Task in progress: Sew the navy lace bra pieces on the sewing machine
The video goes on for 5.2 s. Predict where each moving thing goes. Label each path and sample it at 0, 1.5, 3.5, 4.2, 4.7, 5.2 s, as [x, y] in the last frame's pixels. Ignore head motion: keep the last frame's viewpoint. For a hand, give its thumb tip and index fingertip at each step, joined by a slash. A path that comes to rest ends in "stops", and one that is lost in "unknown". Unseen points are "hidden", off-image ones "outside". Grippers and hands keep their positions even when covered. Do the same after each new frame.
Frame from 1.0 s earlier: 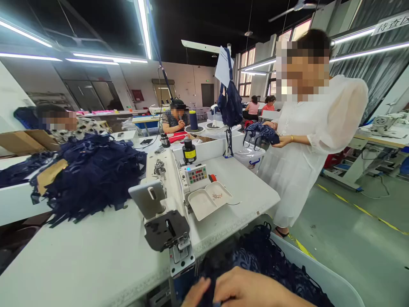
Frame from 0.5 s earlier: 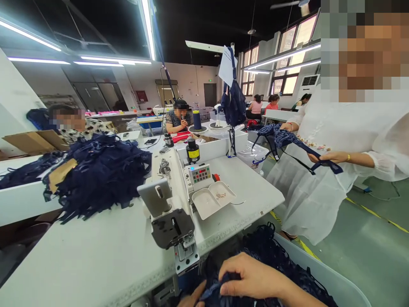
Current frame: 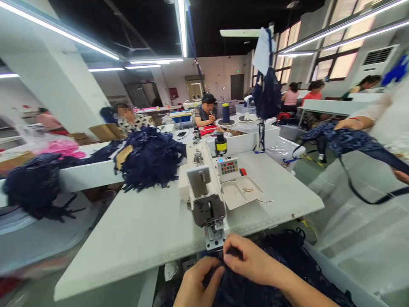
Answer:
navy lace bra: [233, 286] [223, 275] outside outside stops
navy lace bra: hidden hidden [244, 295] [245, 290] [234, 282] [237, 276]
left hand: [220, 267]/[222, 272] [217, 257]/[220, 239] outside [238, 263]/[242, 264] [211, 264]/[219, 244] [214, 260]/[218, 241]
right hand: [227, 258]/[225, 258] [216, 219]/[209, 212] outside [244, 256]/[235, 249] [217, 223]/[214, 221] [214, 220]/[210, 212]

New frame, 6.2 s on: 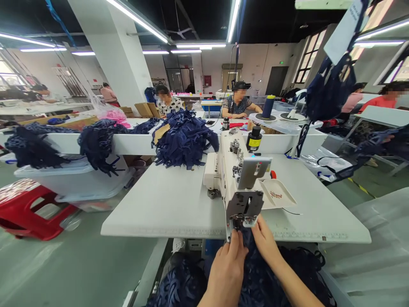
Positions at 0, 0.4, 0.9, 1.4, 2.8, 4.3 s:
navy lace bra: [256, 275] [256, 271] [264, 293] [244, 275] [256, 278] hidden
left hand: [238, 249]/[240, 234] [229, 263]/[238, 257] outside/[256, 301] [226, 240]/[228, 229] [238, 248]/[242, 233] unknown
right hand: [250, 220]/[242, 217] [282, 303]/[275, 296] [265, 287]/[277, 300] [242, 226]/[241, 226] [242, 213]/[236, 208] [261, 274]/[260, 288]

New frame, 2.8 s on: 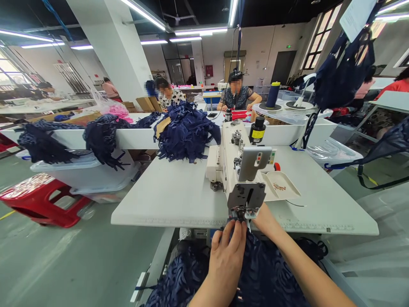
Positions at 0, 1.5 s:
right hand: [243, 205]/[238, 200] [262, 263]/[261, 275]

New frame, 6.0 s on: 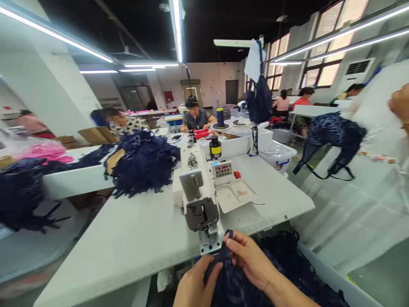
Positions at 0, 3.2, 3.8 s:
navy lace bra: [231, 281] outside outside
navy lace bra: hidden [237, 300] [247, 301]
right hand: [226, 241]/[222, 244] [236, 285]/[241, 296] [248, 265]/[234, 273]

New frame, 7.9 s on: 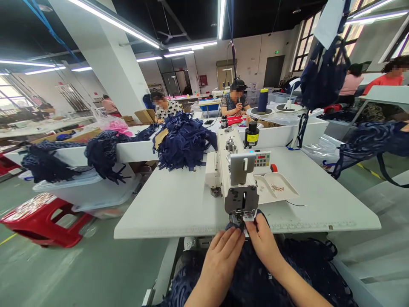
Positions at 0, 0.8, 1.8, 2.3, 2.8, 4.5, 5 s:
navy lace bra: [246, 273] [256, 266] [253, 267] [183, 282] [195, 298] [189, 285] [189, 285]
navy lace bra: hidden hidden hidden [263, 282] [271, 293] [264, 273] [265, 272]
left hand: [237, 247]/[245, 235] [244, 241]/[246, 227] outside/[233, 241] [149, 295]/[166, 259] outside/[187, 294] [237, 249]/[244, 230] [237, 248]/[243, 230]
right hand: [247, 219]/[246, 223] [241, 208]/[234, 197] [270, 244]/[264, 256] [263, 250]/[260, 254] [272, 274]/[280, 285] unknown

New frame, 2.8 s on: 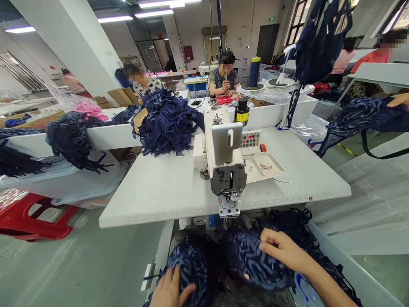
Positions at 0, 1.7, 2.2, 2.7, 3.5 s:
navy lace bra: [189, 269] [179, 263] [179, 263] [179, 263] hidden
navy lace bra: [256, 258] [250, 243] [251, 242] [253, 243] [228, 249]
left hand: [188, 285]/[180, 267] [226, 226]/[232, 208] [226, 225]/[232, 208] [234, 220]/[231, 206] [195, 225]/[196, 221]

